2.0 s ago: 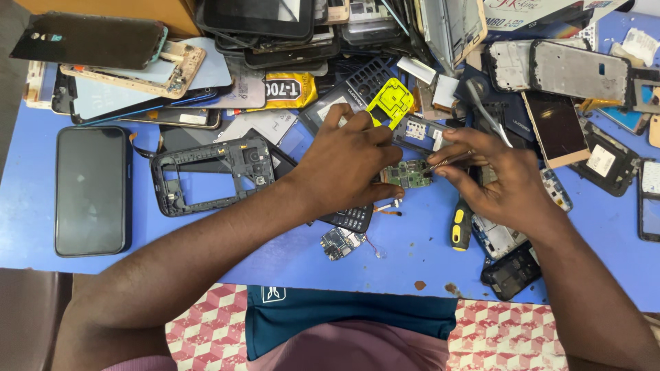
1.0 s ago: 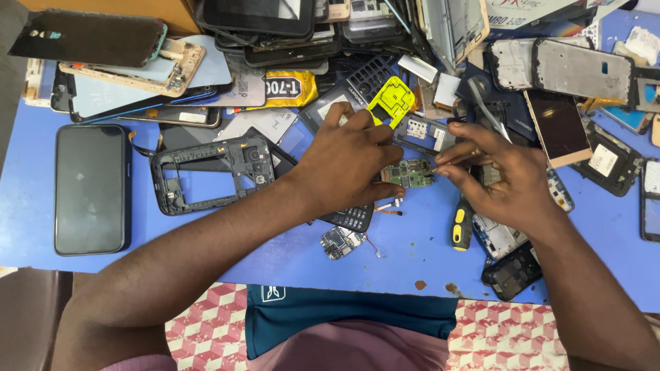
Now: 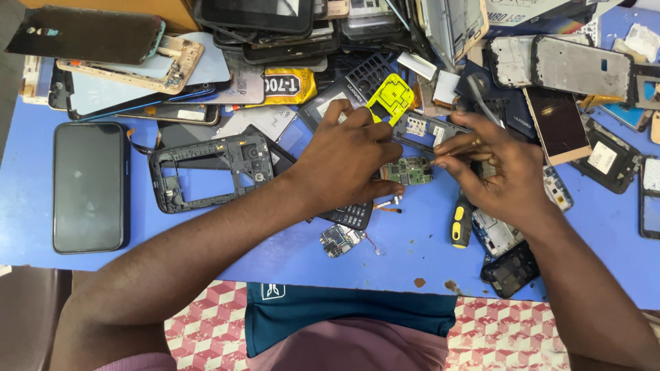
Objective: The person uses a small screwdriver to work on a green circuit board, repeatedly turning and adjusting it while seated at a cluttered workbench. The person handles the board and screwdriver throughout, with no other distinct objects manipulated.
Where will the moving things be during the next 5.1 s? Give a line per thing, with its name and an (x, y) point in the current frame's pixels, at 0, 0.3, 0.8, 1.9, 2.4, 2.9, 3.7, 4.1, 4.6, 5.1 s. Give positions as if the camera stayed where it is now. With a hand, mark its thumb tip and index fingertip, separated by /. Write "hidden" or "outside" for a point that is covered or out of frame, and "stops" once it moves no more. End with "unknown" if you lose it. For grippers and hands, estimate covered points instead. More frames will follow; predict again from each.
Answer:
small metal screwdriver: (454, 154) (454, 153) (451, 154) (448, 154) (453, 156) (441, 162) (445, 158) (444, 155) stops
right hand: (441, 161)/(456, 113) (441, 161)/(454, 115) (439, 162)/(450, 118) (440, 159)/(447, 125) (450, 159)/(460, 145) (440, 162)/(448, 160) (439, 161)/(452, 147) (435, 161)/(447, 133) (439, 157)/(457, 130) (440, 159)/(452, 133)

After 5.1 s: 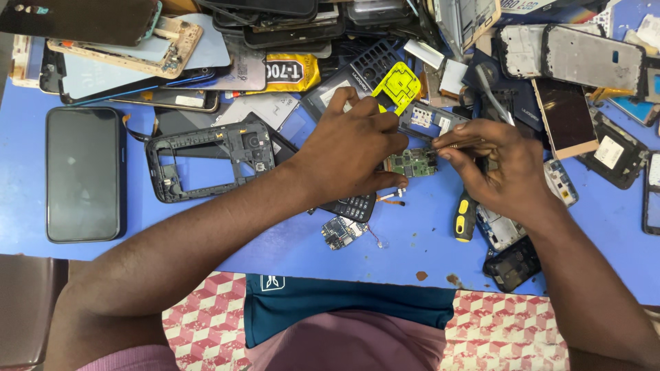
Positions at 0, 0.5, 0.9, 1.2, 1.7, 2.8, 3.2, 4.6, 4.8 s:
small metal screwdriver: (455, 145) (458, 144) (456, 144) (459, 143) (460, 144) (460, 145) (460, 145) (442, 151) (440, 154)
right hand: (446, 152)/(461, 125) (447, 151)/(466, 124) (448, 150)/(462, 122) (449, 147)/(470, 118) (449, 151)/(469, 125) (450, 151)/(470, 124) (450, 152)/(469, 127) (443, 154)/(448, 137) (442, 157)/(453, 147)

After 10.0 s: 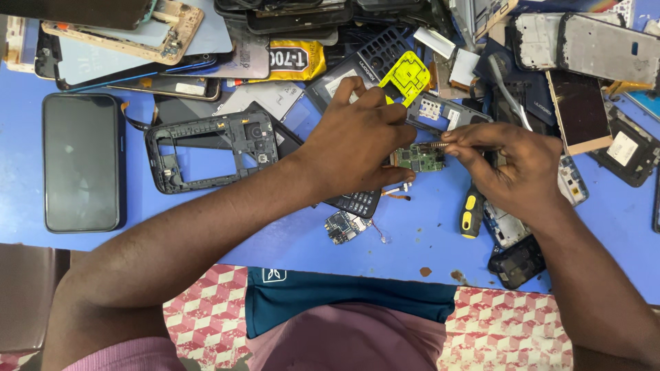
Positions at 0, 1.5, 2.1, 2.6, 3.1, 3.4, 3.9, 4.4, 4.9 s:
small metal screwdriver: (445, 144) (441, 156) (437, 158) (431, 161) (427, 162) (421, 158) (420, 163) (422, 153) (421, 157)
right hand: (455, 146)/(469, 135) (445, 161)/(450, 156) (441, 163)/(448, 152) (437, 174)/(436, 165) (436, 171)/(434, 165) (433, 174)/(429, 158) (445, 173)/(429, 162) stops

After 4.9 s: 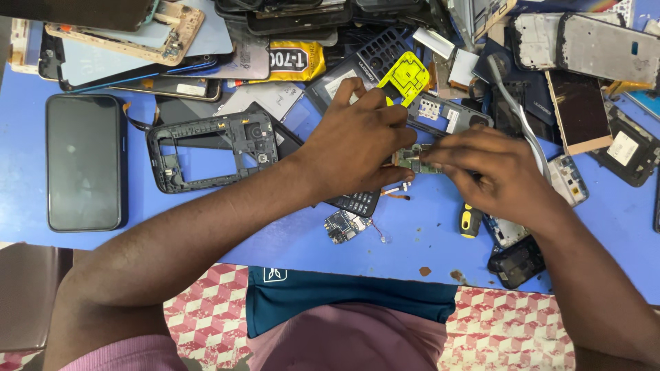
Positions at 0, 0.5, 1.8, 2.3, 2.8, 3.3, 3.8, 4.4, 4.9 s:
right hand: (445, 170)/(431, 159) (446, 170)/(429, 161) (443, 167)/(430, 157) (438, 170)/(427, 161) (439, 166)/(428, 157) (439, 162)/(429, 153) (439, 156)/(430, 151) (437, 168)/(428, 159) (441, 168)/(428, 159)

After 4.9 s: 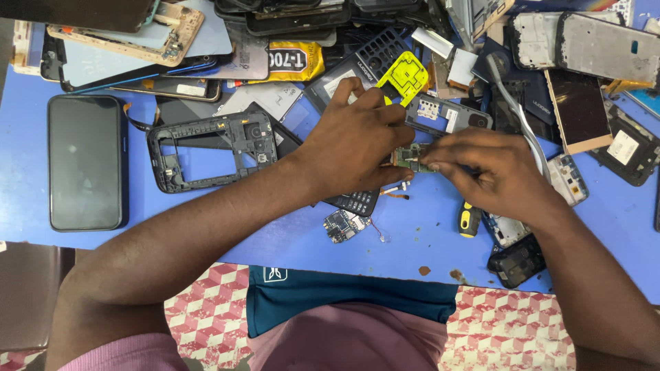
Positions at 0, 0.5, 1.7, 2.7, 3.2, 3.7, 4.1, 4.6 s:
small metal screwdriver: (420, 159) (420, 151) (419, 149) (436, 157) (440, 159) (442, 159) (451, 158) (459, 156)
right hand: (441, 168)/(428, 159) (441, 161)/(431, 152) (440, 157)/(429, 147) (450, 163)/(437, 155) (453, 161)/(441, 156) (453, 162)/(441, 156) (459, 163)/(448, 154) (469, 160)/(457, 154)

